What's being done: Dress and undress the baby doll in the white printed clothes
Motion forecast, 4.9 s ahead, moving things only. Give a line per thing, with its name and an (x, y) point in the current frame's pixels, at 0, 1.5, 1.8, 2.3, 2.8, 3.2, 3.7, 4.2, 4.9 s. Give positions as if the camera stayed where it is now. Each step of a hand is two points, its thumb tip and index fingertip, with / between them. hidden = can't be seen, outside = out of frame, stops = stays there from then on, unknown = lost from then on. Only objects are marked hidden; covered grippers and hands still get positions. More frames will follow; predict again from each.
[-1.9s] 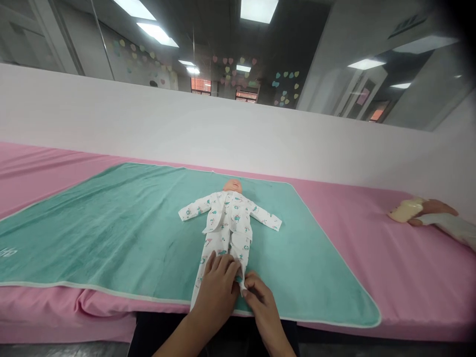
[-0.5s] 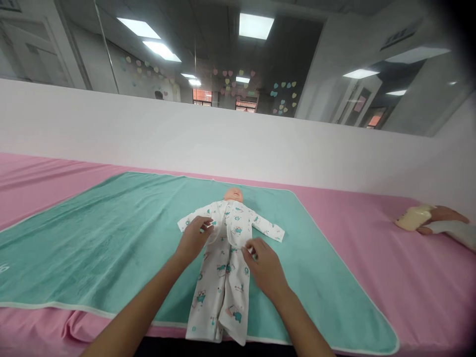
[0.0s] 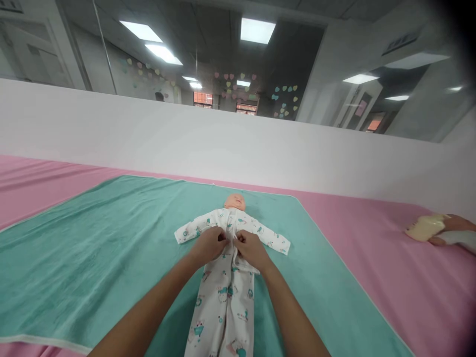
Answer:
left hand: (226, 240)/(222, 244) (231, 241)/(228, 245) (233, 242)/(229, 246) (232, 242)/(230, 245) (234, 242)/(232, 246) (234, 242)/(232, 247) (232, 248)/(232, 240) (230, 246)/(232, 241) (230, 244)/(231, 246)
right hand: (237, 241)/(239, 246) (237, 241)/(236, 250) (234, 245)/(234, 249) (235, 246)/(236, 249) (236, 247)/(236, 252) (235, 248)/(235, 246) (234, 251)/(236, 246) (238, 246)/(235, 242) (238, 247)/(233, 242)

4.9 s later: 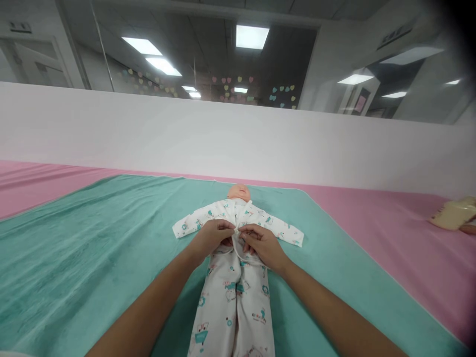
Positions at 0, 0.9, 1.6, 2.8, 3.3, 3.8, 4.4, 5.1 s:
left hand: (236, 230)/(236, 234) (235, 213)/(234, 215) (244, 203)/(240, 206) (237, 210)/(234, 214) (238, 210)/(234, 213) (238, 210)/(232, 213) (234, 215)/(234, 210) (237, 211)/(235, 210)
right hand: (244, 234)/(238, 230) (242, 210)/(244, 214) (246, 202)/(243, 209) (240, 206)/(240, 214) (243, 208)/(240, 212) (240, 213)/(240, 208) stops

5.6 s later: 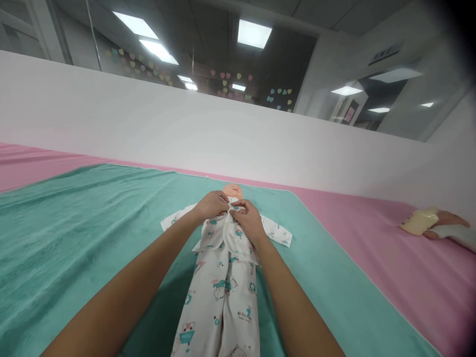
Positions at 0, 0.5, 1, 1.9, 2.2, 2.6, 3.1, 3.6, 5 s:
left hand: (227, 211)/(230, 205) (230, 209)/(229, 206) (225, 212)/(228, 212) (229, 213)/(226, 215) (229, 212)/(227, 214) (228, 211)/(224, 216) (225, 212)/(222, 216) (229, 210)/(225, 212) (230, 210)/(229, 202)

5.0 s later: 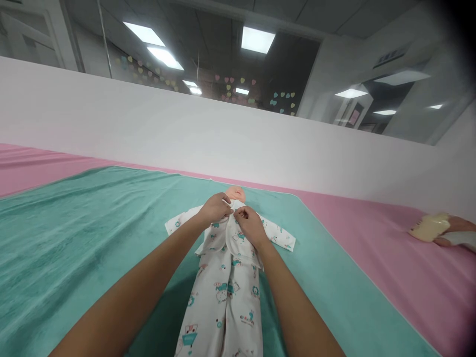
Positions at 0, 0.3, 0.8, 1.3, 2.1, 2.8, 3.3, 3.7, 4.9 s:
left hand: (233, 212)/(232, 205) (235, 209)/(230, 204) (232, 212)/(232, 205) (231, 212)/(232, 204) (231, 213)/(231, 208) (232, 213)/(231, 214) (232, 213)/(228, 215) (231, 214)/(230, 207) (229, 201)/(232, 202)

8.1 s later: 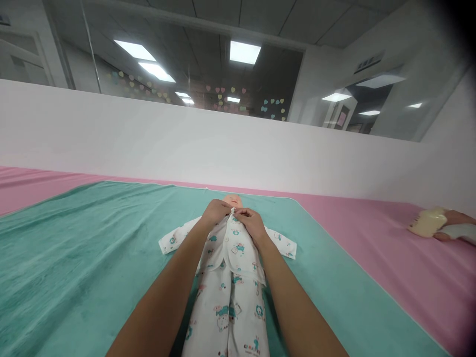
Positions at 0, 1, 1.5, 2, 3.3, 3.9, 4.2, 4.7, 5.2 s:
left hand: (232, 213)/(229, 216) (232, 213)/(235, 215) (236, 213)/(231, 218) (229, 212)/(233, 211) (231, 208)/(233, 208) (200, 232)/(202, 223) (180, 236)/(171, 234) (166, 226)/(165, 222) (165, 228)/(167, 226)
right hand: (236, 214)/(236, 215) (238, 215)/(239, 213) (238, 213)/(240, 213) (243, 213)/(243, 213) (291, 241)/(297, 242) (294, 238)/(292, 230) (296, 235)/(298, 221) (299, 240)/(298, 226) (298, 244)/(298, 232)

